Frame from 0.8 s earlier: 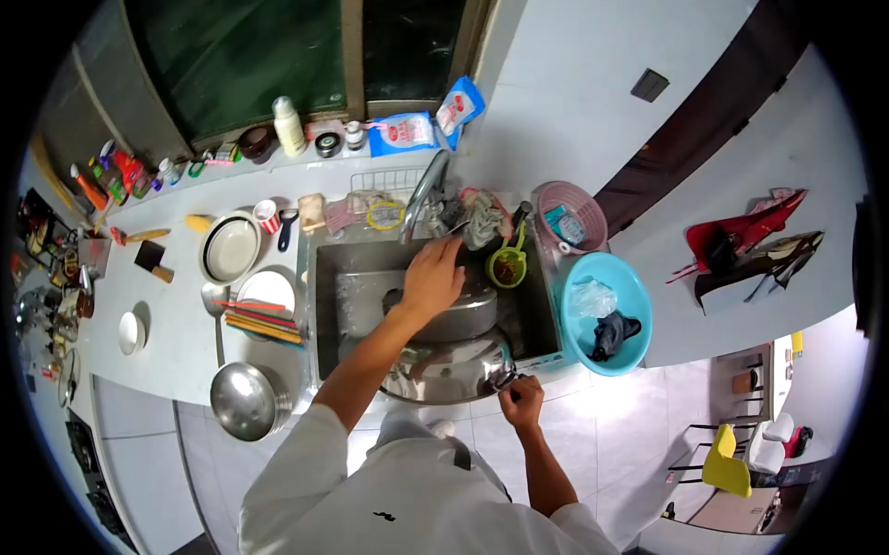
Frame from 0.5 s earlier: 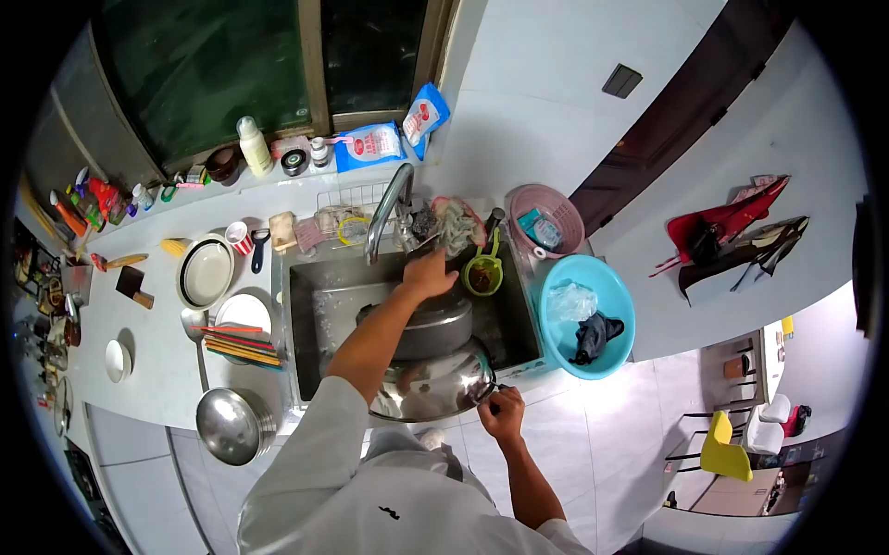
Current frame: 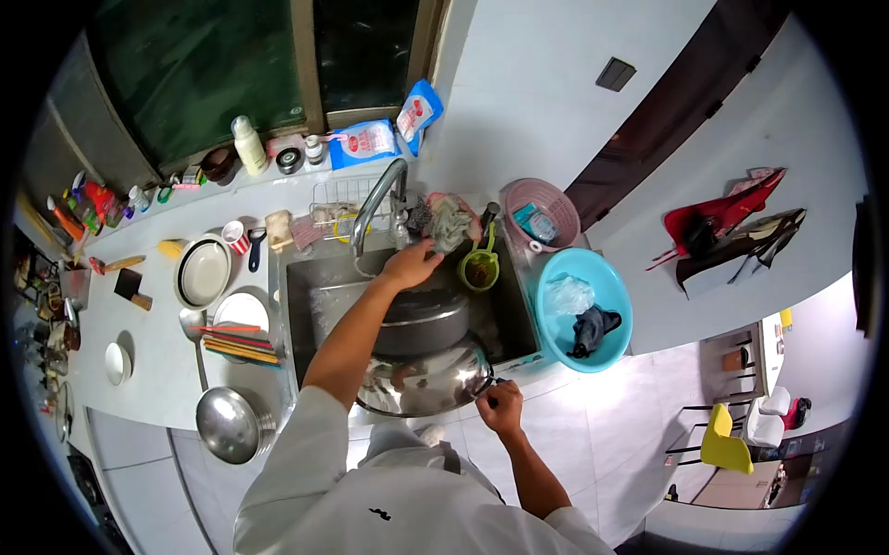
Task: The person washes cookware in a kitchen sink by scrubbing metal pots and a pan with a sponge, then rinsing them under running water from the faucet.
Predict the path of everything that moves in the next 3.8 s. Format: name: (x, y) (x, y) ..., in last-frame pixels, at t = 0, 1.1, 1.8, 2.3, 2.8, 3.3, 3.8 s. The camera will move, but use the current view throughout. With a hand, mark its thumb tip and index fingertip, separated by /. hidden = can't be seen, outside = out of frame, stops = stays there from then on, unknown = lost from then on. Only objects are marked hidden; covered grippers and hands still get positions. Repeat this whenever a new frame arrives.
shiny stainless steel pan: (421, 379) (414, 329) (406, 321) (415, 329) (414, 327) (393, 358) (405, 342)
left hand: (436, 263)/(428, 246) (345, 330)/(351, 325) (351, 294)/(350, 287) (405, 279)/(402, 268) (443, 248)/(443, 232) (337, 338)/(332, 337) (344, 351)/(351, 360)
right hand: (484, 398)/(489, 402) (487, 334)/(491, 349) (480, 323)/(482, 337) (473, 327)/(474, 341) (467, 341)/(468, 353) (462, 359)/(468, 370) (479, 344)/(484, 359)

